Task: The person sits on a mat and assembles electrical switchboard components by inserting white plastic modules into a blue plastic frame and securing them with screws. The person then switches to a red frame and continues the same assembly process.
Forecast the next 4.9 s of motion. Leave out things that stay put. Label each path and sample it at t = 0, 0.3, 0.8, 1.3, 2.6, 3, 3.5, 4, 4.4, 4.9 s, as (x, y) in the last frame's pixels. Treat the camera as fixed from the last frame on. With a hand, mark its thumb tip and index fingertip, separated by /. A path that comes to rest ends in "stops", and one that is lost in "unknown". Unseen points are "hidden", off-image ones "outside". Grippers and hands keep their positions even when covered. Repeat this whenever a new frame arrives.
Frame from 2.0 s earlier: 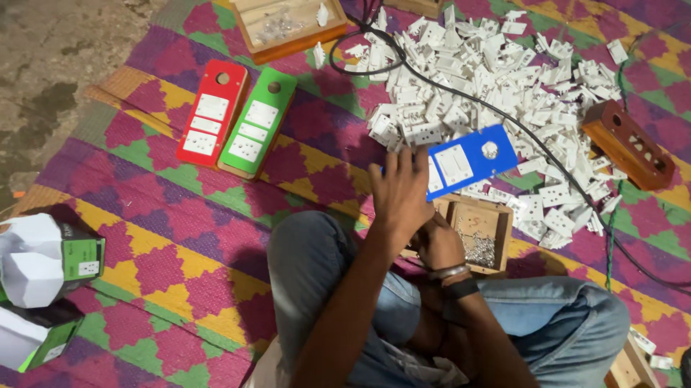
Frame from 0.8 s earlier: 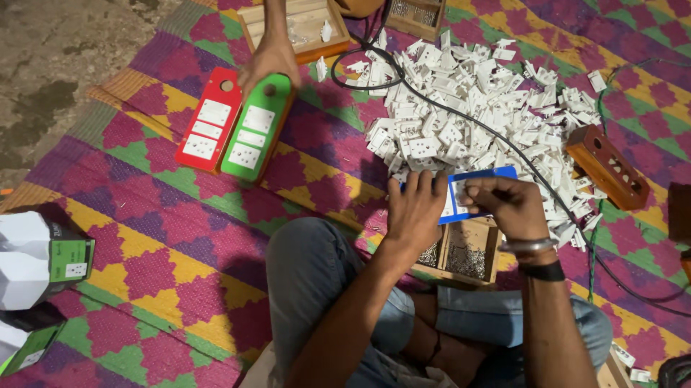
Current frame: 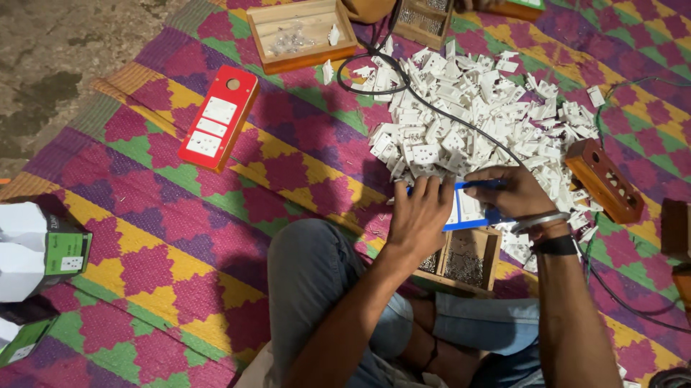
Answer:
blue switchboard faceplate: (456, 206) (456, 208) (457, 211) (467, 204) (447, 243) (446, 243) (450, 242) (474, 236) (471, 240) (437, 204)
left hand: (430, 222)/(446, 175) (432, 232)/(446, 180) (434, 232)/(448, 186) (437, 234)/(439, 182) (431, 235)/(417, 236) (429, 235)/(415, 233) (432, 233)/(429, 229) (458, 261)/(464, 221) (447, 285)/(492, 249) (421, 221)/(429, 216)
right hand: (470, 194)/(468, 184) (469, 196)/(466, 189) (472, 202)/(466, 194) (535, 204)/(528, 213) (481, 242)/(485, 247) (480, 243)/(482, 246) (483, 240)/(486, 248) (497, 240)/(503, 239) (495, 239)/(500, 237) (440, 264)/(439, 244)

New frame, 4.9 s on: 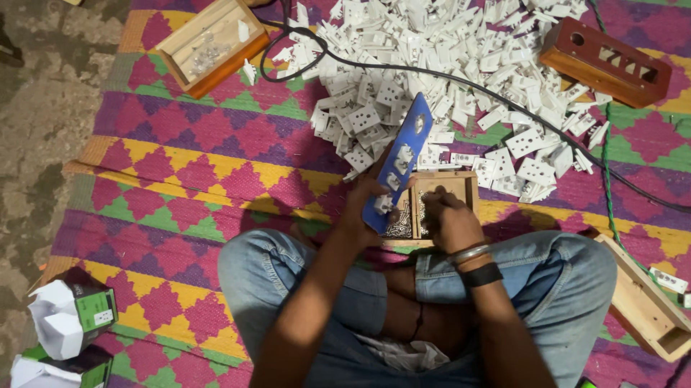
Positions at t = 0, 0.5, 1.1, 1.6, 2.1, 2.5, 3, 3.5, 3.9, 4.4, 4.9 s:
blue switchboard faceplate: (398, 164) (414, 167) (430, 182) (428, 180) (421, 174) (415, 169) (417, 166) (418, 166) (419, 167) (420, 169) (426, 173)
left hand: (384, 187)/(397, 177) (390, 190)/(408, 181) (405, 204)/(417, 201) (406, 207)/(423, 190) (395, 187)/(420, 175) (390, 184)/(418, 168) (395, 185)/(413, 175) (396, 185)/(413, 181) (400, 189)/(415, 170) (402, 193)/(414, 165) (410, 194)/(424, 171)
right hand: (431, 220)/(424, 201) (441, 197)/(440, 195) (456, 182)/(450, 182) (450, 181)/(454, 184) (460, 190)/(461, 167) (480, 183)/(460, 160) (420, 219)/(435, 223) (427, 221)/(428, 216) (436, 218)/(439, 204) (429, 222)/(431, 215) (448, 189)/(444, 189)

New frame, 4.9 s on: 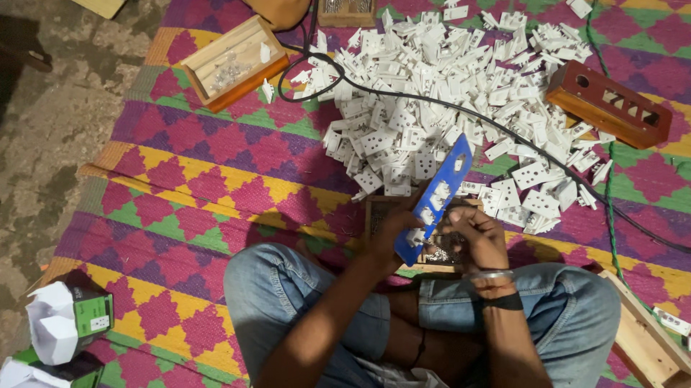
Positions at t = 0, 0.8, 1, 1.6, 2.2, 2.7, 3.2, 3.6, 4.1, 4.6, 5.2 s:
blue switchboard faceplate: (434, 200) (435, 204) (435, 203) (439, 206) (431, 199) (426, 197) (424, 196) (417, 187) (439, 204) (451, 220) (448, 219)
left hand: (418, 219)/(432, 198) (423, 227)/(434, 188) (423, 227)/(434, 186) (424, 227)/(434, 194) (410, 213)/(428, 207) (404, 207)/(429, 203) (404, 199)/(425, 195) (402, 208)/(409, 207) (427, 226)/(439, 189) (437, 245)/(454, 201) (435, 244)/(452, 201)
right hand: (454, 217)/(450, 217) (448, 212)/(448, 212) (447, 215)/(450, 212) (463, 205)/(452, 232) (474, 221)/(454, 202) (476, 224)/(454, 200) (472, 224)/(443, 210) (429, 241)/(432, 234) (466, 220)/(466, 212) (473, 212)/(470, 206) (466, 211)/(468, 203)

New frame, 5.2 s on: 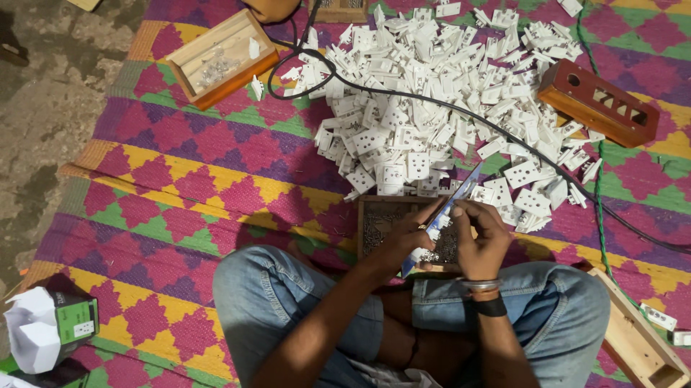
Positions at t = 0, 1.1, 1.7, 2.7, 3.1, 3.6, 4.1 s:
blue switchboard faceplate: (441, 219) (429, 202) (435, 195) (440, 213) (441, 215) (447, 219) (450, 218)
left hand: (428, 245)/(444, 200) (418, 228)/(425, 193) (422, 224)/(424, 195) (430, 239)/(437, 210) (432, 241)/(435, 212) (437, 246)/(437, 217) (442, 248)/(443, 215)
right hand: (458, 211)/(461, 203) (455, 224)/(460, 219) (445, 229)/(441, 221) (454, 214)/(457, 208) (454, 213)/(456, 209) (465, 208)/(472, 215) (464, 213)/(475, 223)

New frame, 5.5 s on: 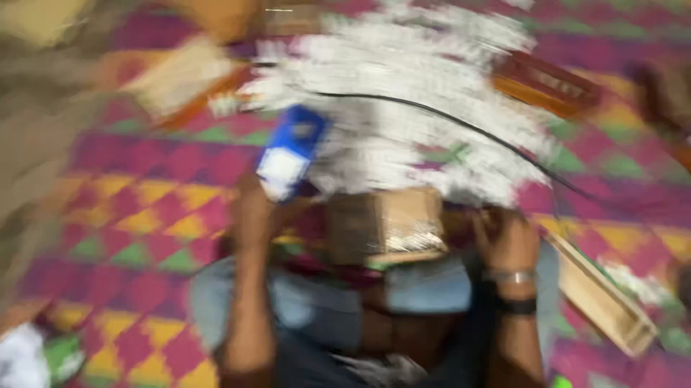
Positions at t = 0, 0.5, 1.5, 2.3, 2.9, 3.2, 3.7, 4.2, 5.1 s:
blue switchboard faceplate: (289, 154) (684, 307) (186, 138) (180, 190) stops
dark red switchboard faceplate: (553, 81) (553, 81) (553, 81) (537, 81) (409, 207) (361, 199) (343, 204) (358, 211) (401, 204)
wooden switchboard box: (602, 299) (602, 299) (199, 156) (188, 198) stops
wooden switchboard box: (543, 94) (543, 94) (543, 94) (522, 93) (393, 202) (342, 198) (324, 194) (345, 201) (250, 214)
left hand: (293, 197)/(263, 164) (638, 272)/(690, 262) (207, 170)/(176, 147) (153, 196)/(96, 186) (398, 293)/(378, 213) (362, 276)/(326, 201) (325, 237)/(319, 186) (349, 250)/(341, 195) (271, 219)/(282, 200)
right hand: (477, 223)/(487, 213) (574, 384)/(640, 387) (592, 312)/(635, 313) (516, 109)/(552, 63) (407, 203)/(401, 202) (361, 210)/(363, 211) (353, 212)/(355, 198) (361, 205)/(364, 209) (396, 194)/(398, 199)

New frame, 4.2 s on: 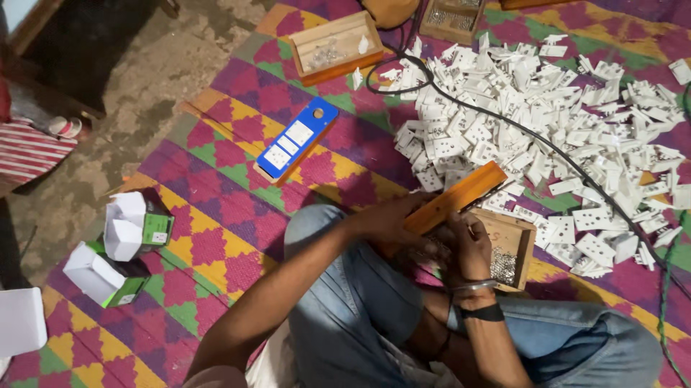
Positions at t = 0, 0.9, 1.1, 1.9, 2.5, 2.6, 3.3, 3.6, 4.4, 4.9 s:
dark red switchboard faceplate: (453, 219) (493, 231) (489, 168) (463, 159) (516, 212) (514, 206) (467, 174) (470, 175) (488, 180) (478, 177)
wooden switchboard box: (449, 204) (348, 181) stops
white socket module: hidden hidden hidden (501, 191) (471, 224) (466, 222) (442, 193) (444, 195) (456, 196) (449, 191)
left hand: (432, 250)/(439, 198) (362, 194)/(379, 181) (453, 187)/(460, 173) (431, 160)/(447, 150) (476, 200)/(499, 197) (477, 199)/(492, 196) (443, 176)/(454, 167) (446, 177)/(457, 171) (457, 190)/(471, 179) (445, 178)/(457, 172)
right hand: (457, 215)/(455, 220) (493, 219)/(490, 226) (525, 187)/(499, 188) (512, 197)/(519, 188) (483, 214)/(483, 195) (477, 213)/(484, 195) (454, 248)/(456, 244) (462, 245)/(464, 240) (464, 217)/(468, 214) (460, 210)/(470, 218)

